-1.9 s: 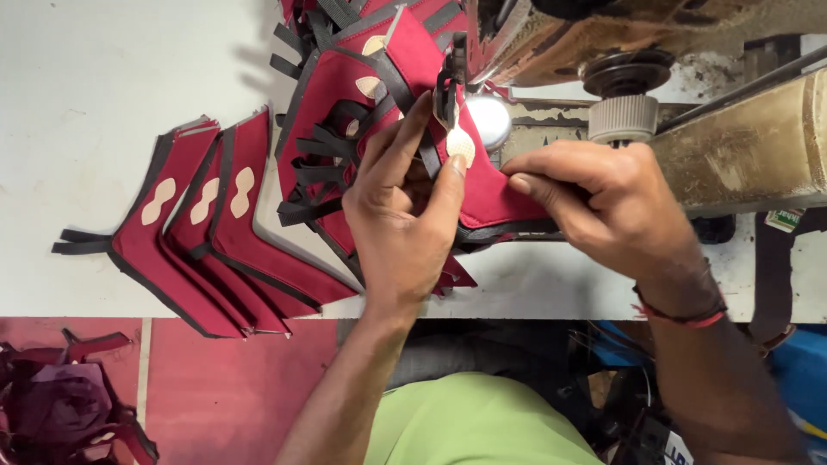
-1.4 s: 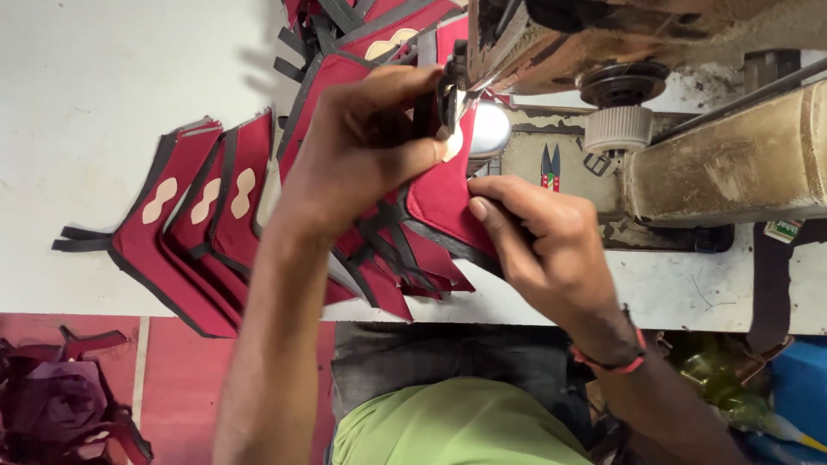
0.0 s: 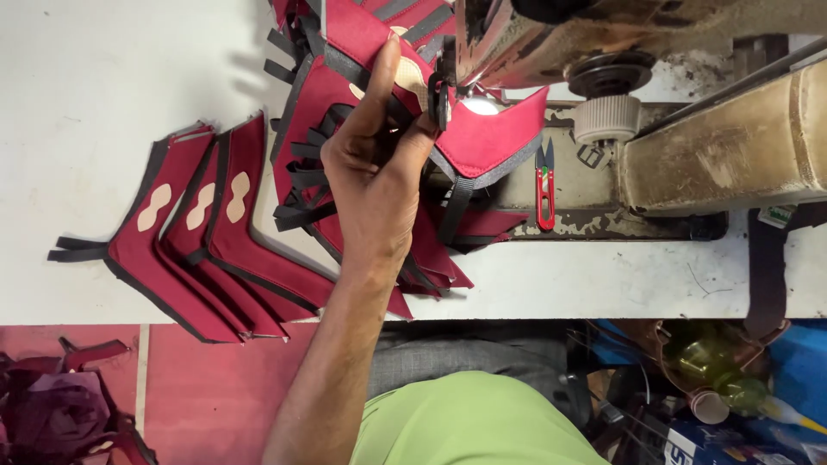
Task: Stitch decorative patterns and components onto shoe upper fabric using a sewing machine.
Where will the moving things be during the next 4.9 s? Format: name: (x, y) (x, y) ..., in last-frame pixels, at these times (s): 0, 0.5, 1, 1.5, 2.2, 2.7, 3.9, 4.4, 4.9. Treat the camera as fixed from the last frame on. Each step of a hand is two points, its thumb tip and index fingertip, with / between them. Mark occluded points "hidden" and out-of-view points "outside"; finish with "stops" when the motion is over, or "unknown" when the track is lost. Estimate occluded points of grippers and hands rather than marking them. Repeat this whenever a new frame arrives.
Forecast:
red shoe upper with black trim and cream patches: (463, 138) (492, 136) (475, 116) (446, 118) (443, 113) (443, 130) (405, 73) (414, 66) (531, 126)
left hand: (428, 136)/(395, 44) (405, 79)/outside (427, 147)/(432, 86) (416, 149)/(422, 113) (452, 164)/(429, 109) (424, 149)/(426, 65) (430, 132)/(406, 56) (426, 134)/(404, 47) (445, 6)/outside

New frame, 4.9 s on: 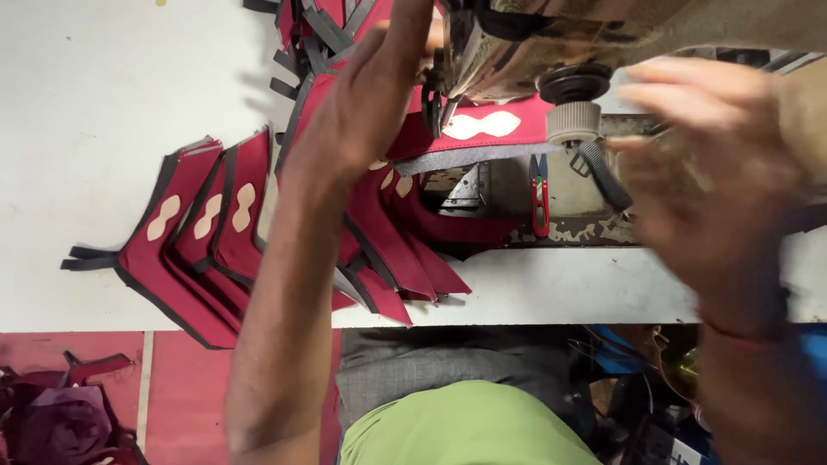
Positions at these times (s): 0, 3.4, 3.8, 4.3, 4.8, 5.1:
red shoe upper with black trim and cream patches: (504, 129) (389, 106) (373, 154) (358, 150) (348, 80) (348, 80)
red shoe upper with black trim and cream patches: (143, 260) (143, 260) (143, 260) (143, 260) (161, 253) (150, 256)
left hand: (419, 24)/outside (366, 56)/(376, 36) (376, 90)/(385, 75) (333, 104)/(332, 87) (160, 228)/(148, 203) (120, 209)/(117, 205)

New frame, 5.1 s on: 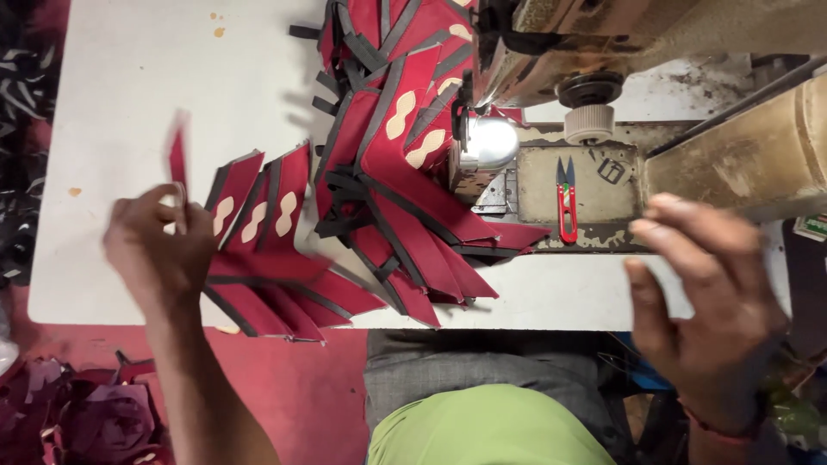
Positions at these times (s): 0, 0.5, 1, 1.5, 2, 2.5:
red shoe upper with black trim and cream patches: (213, 258) (433, 231) (437, 212) (406, 205) (392, 215) (408, 218)
left hand: (187, 216)/(186, 212) (442, 217)/(407, 180) (449, 150)/(444, 114) (444, 151)/(451, 118) (413, 180)/(438, 127) (420, 185)/(429, 128)
right hand: (624, 254)/(634, 228) (461, 264)/(453, 233) (465, 217)/(452, 214) (438, 216)/(435, 227) (421, 214)/(427, 230) (448, 219)/(437, 222)

